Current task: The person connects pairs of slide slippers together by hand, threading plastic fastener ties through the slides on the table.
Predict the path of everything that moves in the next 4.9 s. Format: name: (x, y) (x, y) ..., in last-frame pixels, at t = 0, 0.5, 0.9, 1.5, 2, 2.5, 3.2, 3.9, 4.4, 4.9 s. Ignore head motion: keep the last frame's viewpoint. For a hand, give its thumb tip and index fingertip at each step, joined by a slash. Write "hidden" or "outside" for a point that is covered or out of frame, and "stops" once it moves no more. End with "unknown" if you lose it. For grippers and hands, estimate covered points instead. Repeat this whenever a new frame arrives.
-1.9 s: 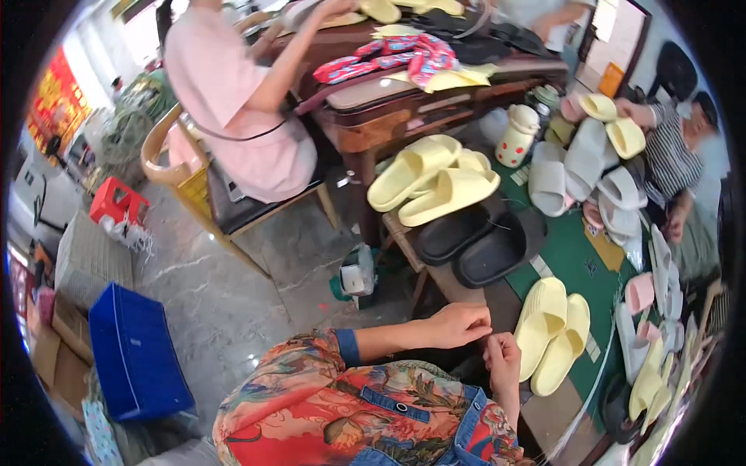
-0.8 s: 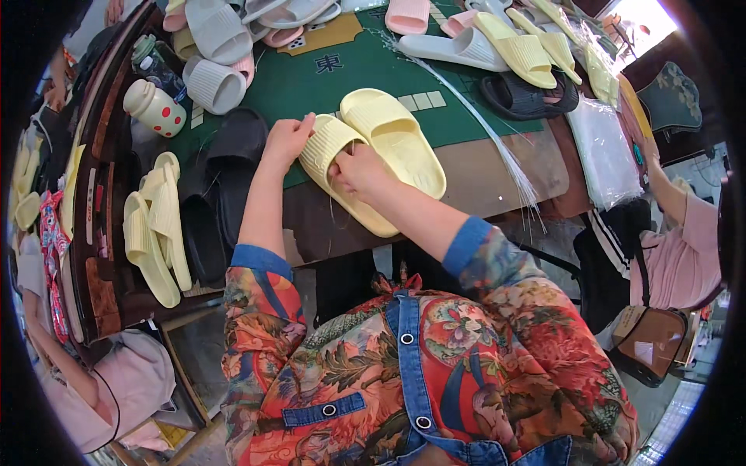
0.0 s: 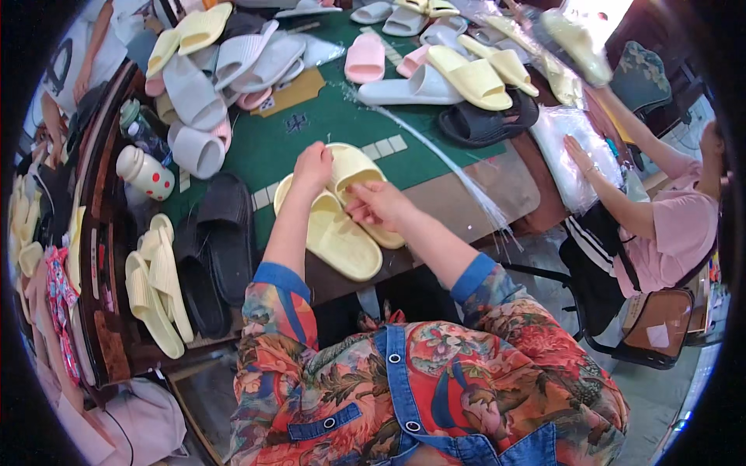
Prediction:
yellow slide slipper: (332, 233) (332, 233) (332, 233) (332, 233) (332, 233) (332, 233) (332, 233) (332, 233) (321, 266) (325, 252)
yellow slide slipper: (364, 186) (374, 196) (372, 197) (375, 198) (384, 224) (384, 224) (384, 224) (384, 224) (366, 229) (375, 222)
thin plastic fastener tie: (335, 175) (339, 167) (340, 162) (320, 167) (339, 199) (319, 184) (320, 186) (347, 159) hidden hidden
left hand: (328, 148)/(325, 154) (332, 165)/(332, 169) (337, 162)/(339, 166) (311, 171)/(311, 173) (303, 190)/(307, 192) (308, 187)/(312, 183) (313, 191)/(317, 186) (347, 195)/(326, 176) (379, 213)/(357, 190) (366, 248)/(338, 231)
right hand: (356, 184)/(350, 190) (345, 182)/(343, 172) (344, 183)/(344, 171) (349, 189)/(347, 180) (389, 211)/(379, 199) (328, 186)/(326, 184) (330, 185)/(324, 182) (348, 161)/(343, 165) (646, 176)/(639, 166) (399, 210)/(400, 196)

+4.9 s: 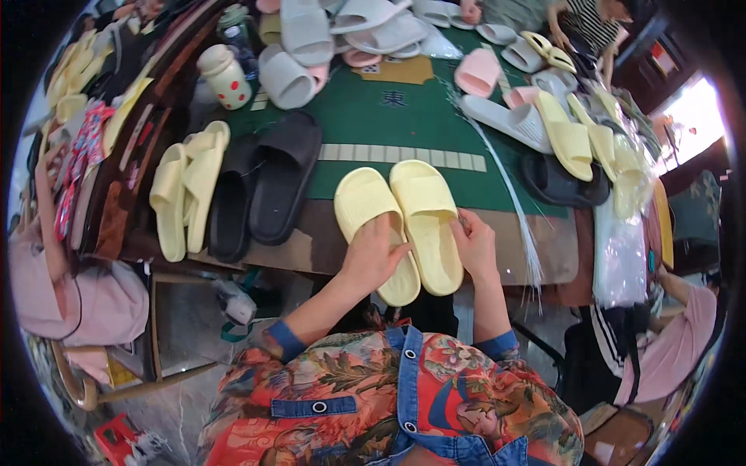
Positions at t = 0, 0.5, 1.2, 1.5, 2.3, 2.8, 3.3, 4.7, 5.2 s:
yellow slide slipper: (375, 231) (343, 189) (170, 185) (176, 181) (169, 161) (165, 168) stops
yellow slide slipper: (428, 225) (401, 223) (212, 170) (218, 163) (199, 171) (205, 180) stops
yellow slide slipper: (564, 135) (564, 135) (564, 135) (564, 135) (564, 135) (564, 135) (564, 135) (354, 273) (384, 213)
yellow slide slipper: (596, 136) (596, 136) (596, 136) (596, 136) (596, 136) (596, 136) (587, 129) (411, 190) (426, 182)
thin plastic fastener tie: (457, 219) (460, 206) (454, 203) (457, 204) (452, 200) (401, 202) (415, 201) (347, 212) hidden
left hand: (408, 245)/(388, 217) (381, 208)/(370, 196) (196, 154)/(182, 150) (195, 163)/(180, 158) (175, 173)/(162, 156) (404, 240)/(412, 231) (402, 211)/(395, 215) (303, 244)/(327, 215) (340, 183)/(327, 173)
right hand: (452, 224)/(458, 212) (467, 206)/(458, 203) (457, 210)/(449, 211) (458, 211)/(450, 211) (455, 211)/(455, 205) (411, 215)/(409, 211) (600, 134)/(602, 116) (444, 236)/(416, 234) (435, 199)/(423, 192)

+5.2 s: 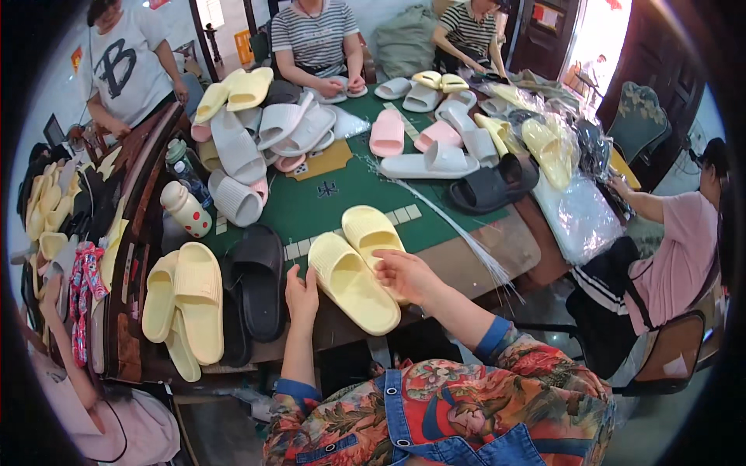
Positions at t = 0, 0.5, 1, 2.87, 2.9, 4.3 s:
yellow slide slipper: (352, 282) (332, 278) (334, 280) (326, 280) (327, 279) (332, 278)
thin plastic fastener tie: hidden hidden hidden (327, 267) (328, 265) (320, 239)
left hand: (310, 271)/(297, 267) (316, 281)/(306, 260) (317, 282)/(304, 264) (303, 236)/(303, 239) (305, 233)/(305, 238) (317, 237)/(311, 243)
right hand: (386, 255)/(376, 253) (367, 282)/(363, 258) (372, 284)/(367, 268) (353, 280)/(354, 285) (352, 278)/(353, 283) (321, 268)/(317, 256)

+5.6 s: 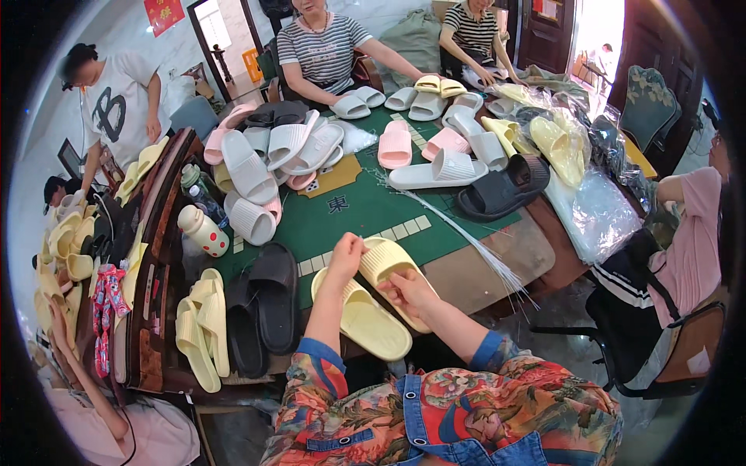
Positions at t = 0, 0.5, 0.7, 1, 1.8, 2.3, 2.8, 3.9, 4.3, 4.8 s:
yellow slide slipper: (396, 280) (400, 290) (400, 290) (402, 288) (393, 299) stops
thin plastic fastener tie: (368, 249) (378, 250) (376, 249) (347, 236) (353, 240) (350, 246) (354, 246) (353, 250) stops
left hand: (361, 238)/(360, 243) (378, 253)/(375, 255) (374, 250)/(372, 251) (338, 232)/(335, 232) (346, 241)/(346, 242) (340, 251)/(342, 250) (353, 255)/(355, 256) (350, 254)/(350, 253) stops
right hand: (390, 274)/(386, 276) (385, 276)/(382, 268) (385, 276)/(383, 266) (392, 277)/(392, 268) (362, 251)/(363, 235) (360, 245)/(363, 246) (358, 248)/(358, 249) (357, 253)/(356, 251) stops

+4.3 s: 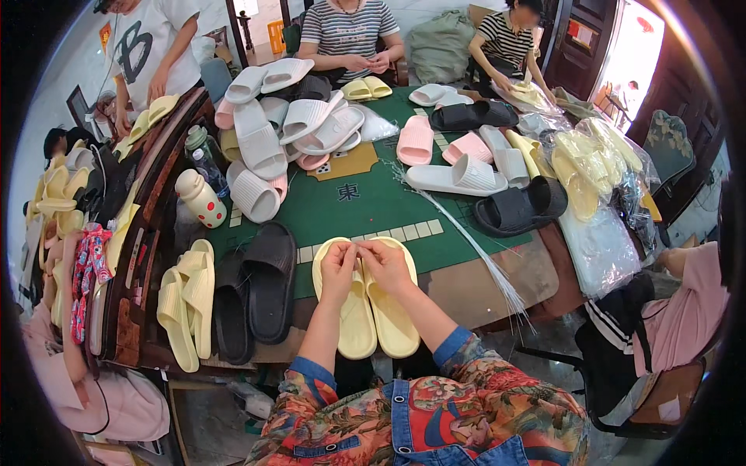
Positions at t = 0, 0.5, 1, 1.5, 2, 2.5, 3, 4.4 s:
left hand: (353, 247)/(355, 248) (350, 247)/(352, 248) (351, 246)/(353, 247) (350, 245)/(352, 248) (350, 246)/(354, 246) (351, 247)/(354, 244) (349, 245)/(347, 243) (388, 275)/(378, 257)
right hand: (362, 250)/(359, 243) (362, 253)/(360, 246) (362, 251)/(363, 248) (363, 250)/(363, 248) (361, 252)/(362, 250) (362, 251)/(363, 248) (366, 246)/(368, 244) (539, 206)/(544, 209)

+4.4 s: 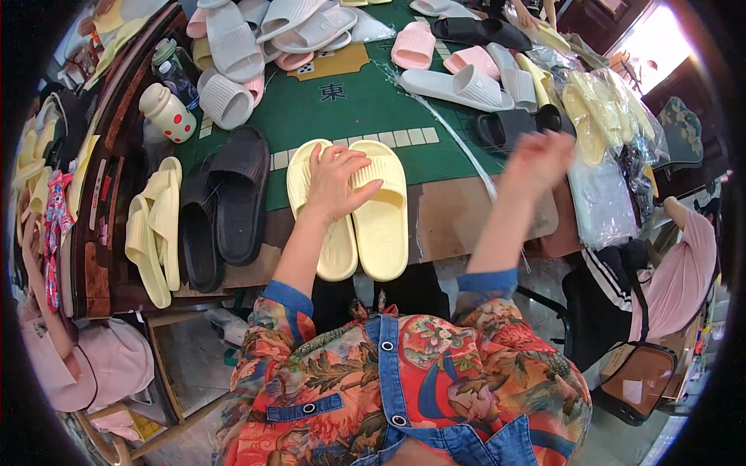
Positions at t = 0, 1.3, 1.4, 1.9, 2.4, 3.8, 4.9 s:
yellow slide slipper: (326, 216) (135, 198) (137, 198) (133, 206) (132, 214) stops
yellow slide slipper: (380, 210) (169, 212) (174, 212) (158, 214) stops
black slide slipper: (504, 132) (504, 132) (504, 132) (504, 132) (504, 132) (342, 217) (335, 235)
black slide slipper: (548, 121) (548, 121) (548, 121) (548, 121) (548, 121) (422, 169) (396, 197)
thin plastic fastener tie: hidden (422, 179) (426, 180) (417, 206) (386, 189) hidden (288, 249)
left hand: (377, 184)/(366, 162) (138, 199)/(135, 188) (145, 200)/(142, 193) (140, 214)/(131, 205) (380, 202)/(381, 209) (314, 232)/(314, 218) (285, 172)/(279, 172)
right hand: (558, 133)/(562, 138) (433, 165)/(431, 170) (436, 167)/(435, 171) (420, 172)/(420, 176) (409, 196)/(409, 192) (396, 219)/(419, 185) (409, 171)/(410, 139)

